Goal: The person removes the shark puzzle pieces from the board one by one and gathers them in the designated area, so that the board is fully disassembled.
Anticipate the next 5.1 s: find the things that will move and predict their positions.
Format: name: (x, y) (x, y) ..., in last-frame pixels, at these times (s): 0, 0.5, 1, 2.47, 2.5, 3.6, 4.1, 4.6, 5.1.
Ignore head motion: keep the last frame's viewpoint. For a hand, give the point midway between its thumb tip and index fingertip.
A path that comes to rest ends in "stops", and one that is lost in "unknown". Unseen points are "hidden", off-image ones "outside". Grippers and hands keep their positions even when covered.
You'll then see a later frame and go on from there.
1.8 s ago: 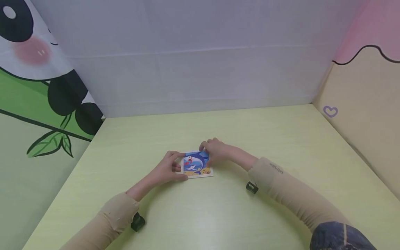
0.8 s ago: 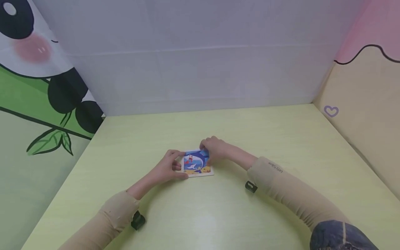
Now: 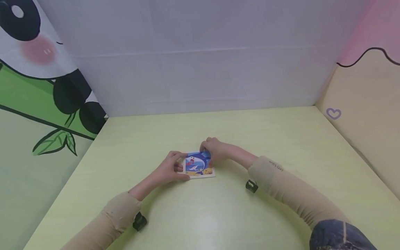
light blue corner puzzle piece: (206, 155) (207, 154) (207, 155) (246, 140) (247, 141) (272, 141) stops
right hand: (199, 159) (199, 159) (200, 156) (239, 140) (240, 140) (264, 140) stops

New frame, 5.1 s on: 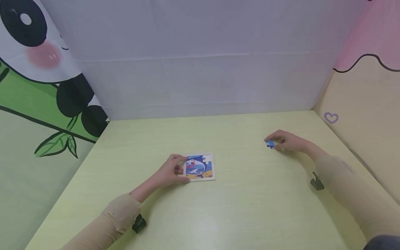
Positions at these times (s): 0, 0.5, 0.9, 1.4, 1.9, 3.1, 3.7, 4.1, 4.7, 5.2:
dark blue edge puzzle piece: (198, 158) (198, 158) (198, 158) (198, 158) (198, 158) (199, 158) (199, 157) (205, 155) (224, 147) (243, 145)
right hand: (263, 144) (251, 141) (220, 143) (199, 154) (196, 160) (193, 158) (194, 157) (200, 155) (219, 148) (239, 145)

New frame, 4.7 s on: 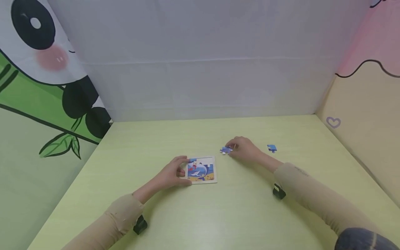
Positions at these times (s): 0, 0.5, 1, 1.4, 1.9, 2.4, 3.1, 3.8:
dark blue edge puzzle piece: (226, 150) (246, 148) (255, 146) stops
right hand: (222, 150) (242, 148) (251, 146) stops

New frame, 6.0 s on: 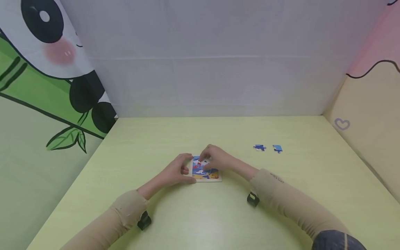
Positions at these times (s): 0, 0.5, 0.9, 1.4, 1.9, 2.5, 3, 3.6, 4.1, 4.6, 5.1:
blue and white corner puzzle piece: (196, 160) (196, 160) (196, 160) (197, 159) (197, 159) (198, 158) (197, 159) (198, 159) (200, 155) (218, 145) (236, 145)
right hand: (196, 165) (195, 160) (193, 160) (193, 160) (193, 160) (193, 159) (193, 160) (193, 160) (196, 156) (213, 145) (231, 144)

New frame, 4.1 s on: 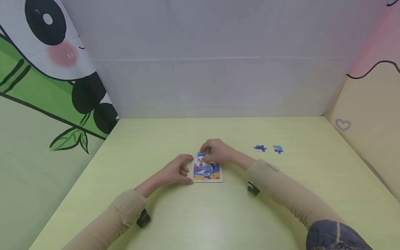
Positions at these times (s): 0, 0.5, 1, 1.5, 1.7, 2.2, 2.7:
blue and white corner puzzle piece: (201, 156) (219, 146) (237, 145) (244, 148) stops
right hand: (197, 156) (214, 146) (232, 145) (239, 148) stops

